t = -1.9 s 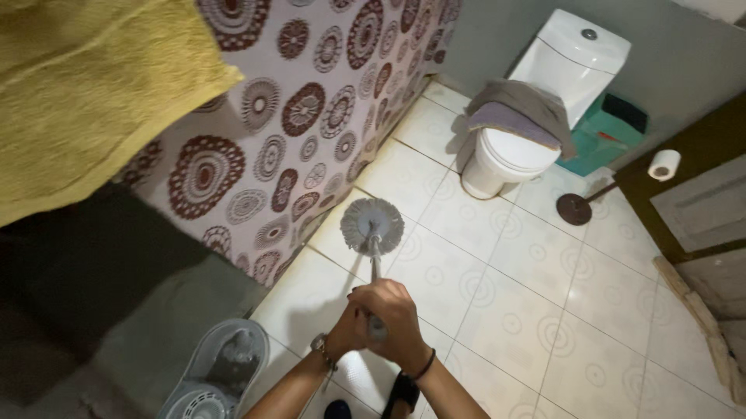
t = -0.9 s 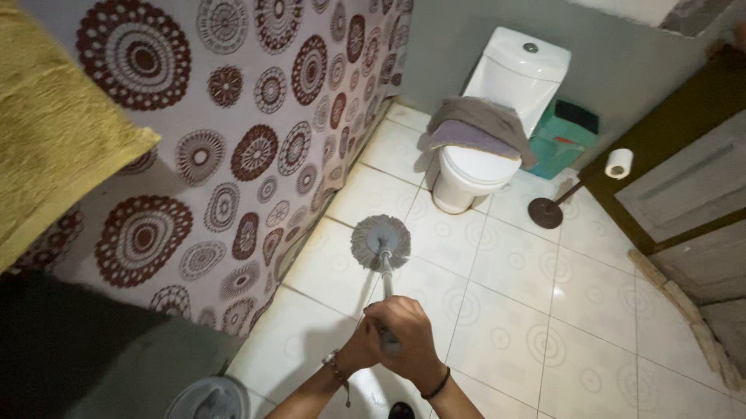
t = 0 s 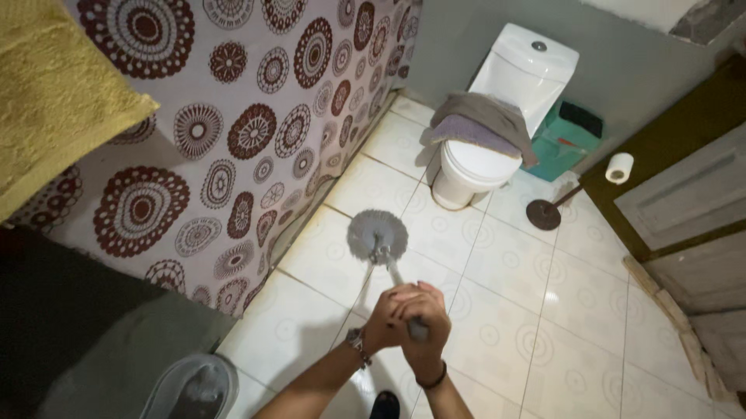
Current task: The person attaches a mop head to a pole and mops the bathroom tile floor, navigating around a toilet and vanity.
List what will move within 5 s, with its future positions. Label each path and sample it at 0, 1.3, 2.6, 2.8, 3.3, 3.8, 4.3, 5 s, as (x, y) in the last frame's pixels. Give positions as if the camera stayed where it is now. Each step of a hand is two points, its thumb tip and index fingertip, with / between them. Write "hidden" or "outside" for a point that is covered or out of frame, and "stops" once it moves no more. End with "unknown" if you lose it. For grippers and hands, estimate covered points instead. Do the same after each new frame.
gray spin mop: (386, 254) (371, 240) outside outside outside outside outside outside
left hand: (426, 316)/(422, 307) (415, 292)/(418, 274) outside outside outside outside outside outside
right hand: (395, 308)/(402, 315) (399, 298)/(411, 302) outside outside outside outside unknown

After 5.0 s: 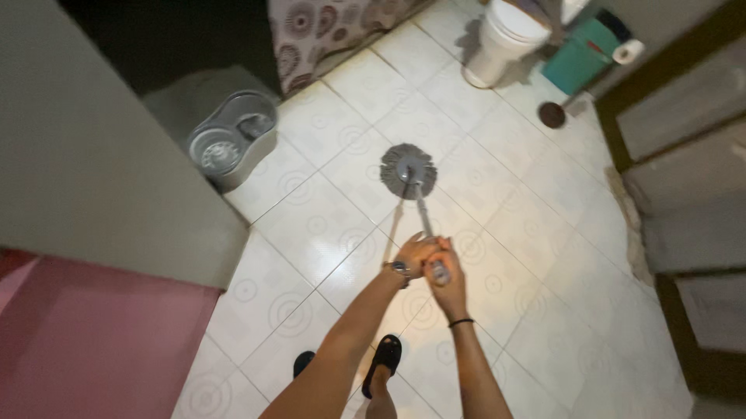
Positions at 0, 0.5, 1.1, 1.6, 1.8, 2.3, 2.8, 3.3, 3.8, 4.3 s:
gray spin mop: (418, 194) (409, 202) (345, 190) (303, 284) (279, 290) outside outside outside outside outside
left hand: (439, 260)/(447, 247) (439, 264)/(448, 245) (394, 251)/(392, 245) (359, 321)/(360, 303) (324, 355)/(331, 340) outside outside outside outside outside
right hand: (426, 263)/(432, 260) (440, 268)/(445, 259) (392, 267)/(396, 259) (346, 362)/(348, 354) (311, 412)/(308, 404) outside outside outside outside outside

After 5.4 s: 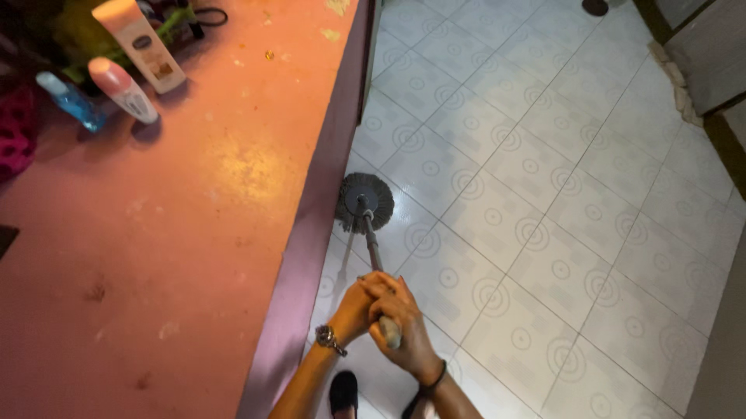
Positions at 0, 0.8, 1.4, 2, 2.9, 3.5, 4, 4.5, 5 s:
gray spin mop: (369, 227) (375, 227) (354, 297) (361, 280) (427, 280) (489, 352) (504, 350) (497, 380) (521, 296)
left hand: (393, 305)/(393, 291) (397, 293)/(389, 266) (347, 345)/(356, 346) (368, 324)/(373, 324) (431, 347)/(437, 338) (480, 408)/(484, 391) (489, 407)/(481, 389) outside/(484, 408) (495, 349)/(505, 336)
right hand: (371, 326)/(376, 318) (362, 298)/(368, 296) outside (351, 356)/(347, 348) (423, 367)/(423, 359) (461, 397)/(462, 396) (460, 401)/(474, 418) outside (492, 341)/(490, 331)

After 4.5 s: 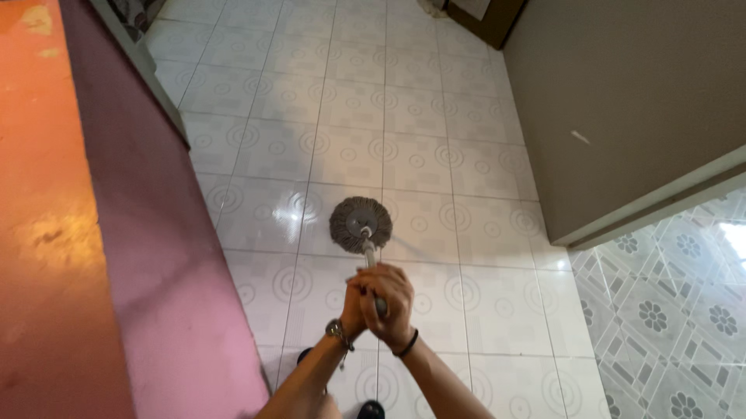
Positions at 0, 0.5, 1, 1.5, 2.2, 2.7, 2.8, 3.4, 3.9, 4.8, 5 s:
gray spin mop: (367, 243) (365, 186) (357, 181) (389, 132) (365, 120) (263, 164) (249, 178) (301, 172) (453, 162) (511, 186) (516, 162)
left hand: (395, 287)/(391, 280) (378, 238)/(380, 224) (374, 241)/(372, 232) (416, 202)/(413, 197) (432, 176)/(427, 174) (339, 198)/(333, 195) (313, 211)/(307, 202) (318, 212)/(334, 214) (455, 225)/(455, 210) (518, 242)/(515, 231) (516, 231)/(514, 223)
right hand: (368, 290)/(355, 285) (358, 226)/(353, 220) (346, 206)/(336, 198) (404, 164)/(396, 158) (429, 146)/(422, 141) (320, 171)/(314, 172) (293, 193)/(288, 193) (304, 208)/(307, 208) (442, 186)/(443, 185) (525, 199)/(517, 197) (525, 190)/(519, 184)

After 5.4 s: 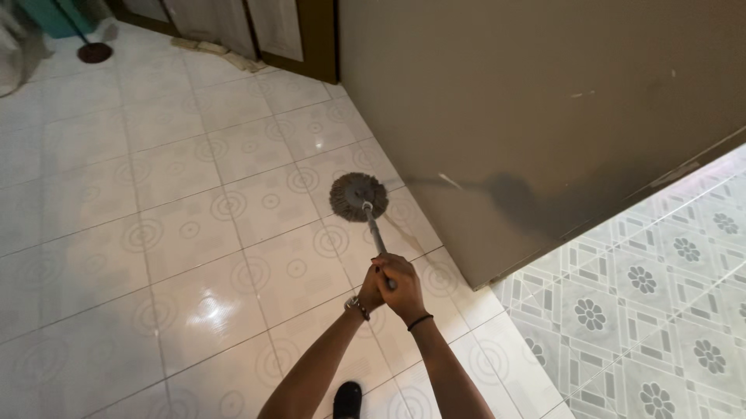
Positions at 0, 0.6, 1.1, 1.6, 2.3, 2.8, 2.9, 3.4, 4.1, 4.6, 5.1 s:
gray spin mop: (371, 218) (390, 192) (430, 202) (460, 222) (479, 199) (580, 289) (568, 285) (479, 221) (563, 278) (451, 180) (457, 193)
left hand: (402, 281)/(398, 272) (422, 243)/(418, 231) (467, 250)/(456, 239) (500, 280)/(488, 273) (505, 243)/(500, 239) (606, 336)/(595, 327) (598, 342)/(587, 332) (505, 280)/(492, 267) (627, 326)/(609, 315) (478, 232)/(468, 218) (491, 221)/(486, 214)
right hand: (380, 275)/(380, 274) (402, 234)/(396, 228) (469, 258)/(470, 256) (521, 293)/(516, 291) (521, 252)/(518, 252) (687, 380)/(682, 383) (691, 388)/(686, 391) (528, 287)/(522, 283) (694, 347)/(686, 347) (490, 233)/(486, 227) (510, 210)/(500, 211)

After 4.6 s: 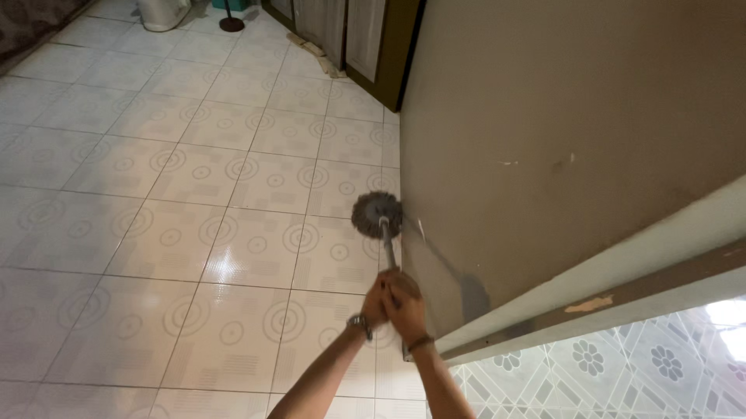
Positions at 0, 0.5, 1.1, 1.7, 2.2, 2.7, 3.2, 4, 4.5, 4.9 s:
gray spin mop: (385, 230) (369, 238) (392, 150) (400, 148) (390, 118) (384, 104) (388, 102) (390, 91) (391, 89) (387, 96)
left hand: (399, 294)/(397, 277) (402, 283)/(402, 275) (406, 174)/(404, 168) (412, 199)/(409, 200) (395, 165)/(393, 163) (388, 157)/(388, 154) (397, 161)/(396, 160) (397, 134)/(397, 134) (402, 128)/(400, 127) (403, 130)/(399, 136)
right hand: (385, 291)/(385, 283) (389, 268)/(383, 266) (397, 153)/(395, 148) (406, 168)/(401, 164) (386, 143)/(385, 139) (379, 120)/(375, 119) (387, 118)/(384, 119) (389, 90)/(384, 95) (391, 115)/(391, 121) (392, 101)/(391, 105)

